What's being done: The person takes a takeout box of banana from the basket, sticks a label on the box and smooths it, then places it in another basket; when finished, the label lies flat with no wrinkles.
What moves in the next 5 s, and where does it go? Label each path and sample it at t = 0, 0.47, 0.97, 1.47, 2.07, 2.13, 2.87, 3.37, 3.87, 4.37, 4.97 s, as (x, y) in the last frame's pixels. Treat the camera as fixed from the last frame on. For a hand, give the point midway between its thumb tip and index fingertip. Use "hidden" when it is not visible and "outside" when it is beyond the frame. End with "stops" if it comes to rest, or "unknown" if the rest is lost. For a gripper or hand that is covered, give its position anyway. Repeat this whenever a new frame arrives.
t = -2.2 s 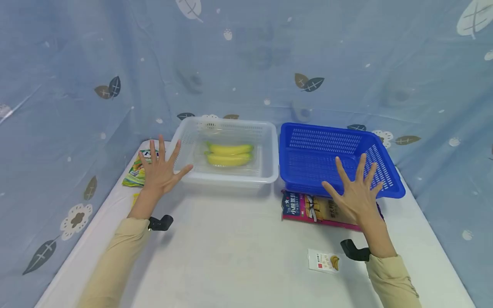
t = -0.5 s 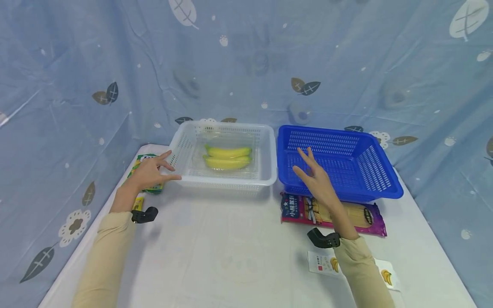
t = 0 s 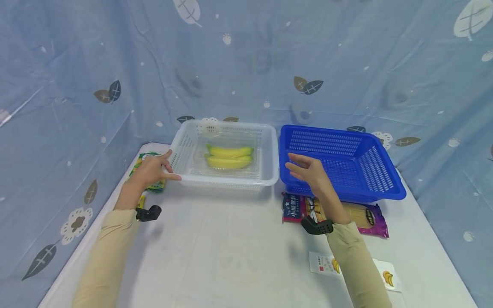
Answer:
right hand: (290, 160) (279, 156) (269, 145) unknown

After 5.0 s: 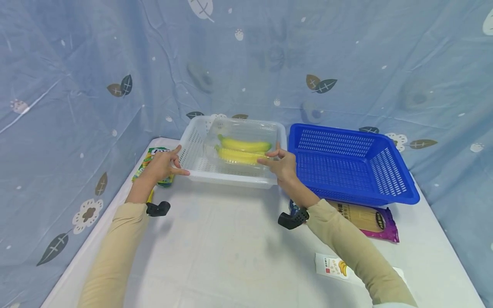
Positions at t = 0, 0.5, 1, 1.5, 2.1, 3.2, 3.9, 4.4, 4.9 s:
clear plastic takeout box of bananas: (243, 149) (243, 149) (240, 151) (240, 157) (245, 176) (246, 217) (240, 225) (232, 222) (230, 220)
right hand: (263, 158) (264, 158) (263, 160) (266, 169) (274, 193) (275, 242) (264, 256) (253, 252) (251, 246)

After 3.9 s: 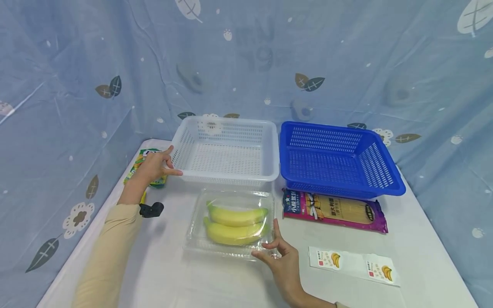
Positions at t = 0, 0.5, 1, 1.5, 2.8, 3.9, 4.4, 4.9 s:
clear plastic takeout box of bananas: (234, 222) (226, 220) stops
left hand: (175, 174) (175, 174) (174, 174) (178, 167) (237, 217) (321, 255) stops
right hand: (259, 251) (248, 247) (246, 243) (258, 233) (319, 237) (351, 255) (345, 260) (339, 257)

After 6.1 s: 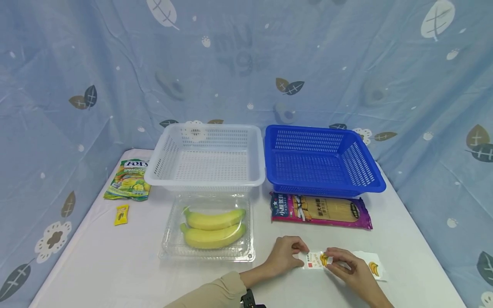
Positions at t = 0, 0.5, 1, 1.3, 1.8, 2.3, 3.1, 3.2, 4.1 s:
white banana label sticker: (317, 260) (317, 260) (340, 255) (339, 252) (325, 246) (315, 241) (300, 237) (299, 236) (285, 231)
left hand: (308, 261) (308, 261) (310, 263) (302, 270) (259, 282) (205, 259) (185, 242) stops
right hand: (328, 262) (330, 262) (344, 258) (341, 253) (329, 246) (319, 243) (306, 239) (304, 238) (291, 233)

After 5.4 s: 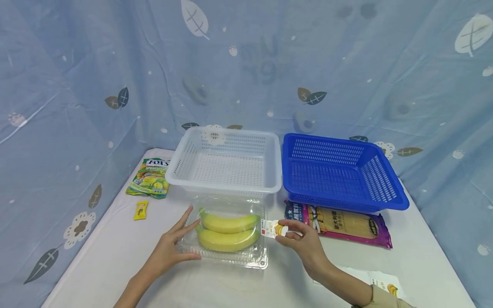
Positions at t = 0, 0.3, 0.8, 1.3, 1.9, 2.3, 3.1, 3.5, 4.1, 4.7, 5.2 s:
white banana label sticker: (273, 229) (266, 226) (256, 225) (243, 222) (236, 221) (230, 219) stops
right hand: (279, 232) (272, 231) (261, 229) (249, 225) (240, 222) (234, 219) (229, 219) (228, 222) (226, 214) (231, 209) (226, 223)

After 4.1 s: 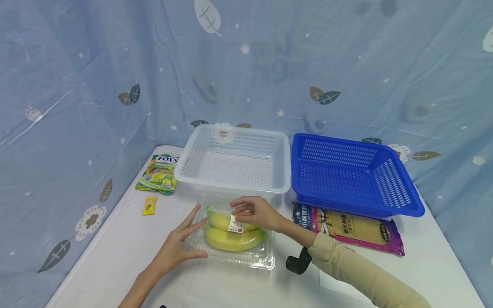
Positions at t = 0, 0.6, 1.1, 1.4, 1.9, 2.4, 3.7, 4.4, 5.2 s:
clear plastic takeout box of bananas: (234, 230) (234, 230) (234, 230) (234, 230) (234, 230) (234, 230) (247, 235) (264, 209) (282, 168)
white banana label sticker: (236, 222) (237, 221) (237, 221) (237, 221) (237, 221) (237, 221) (253, 224) (272, 197) (290, 152)
left hand: (208, 239) (208, 239) (208, 239) (208, 239) (208, 238) (208, 241) (214, 251) (232, 224) (253, 179)
right hand: (233, 214) (238, 209) (233, 223) (232, 233) (274, 216) (328, 203) (409, 212) stops

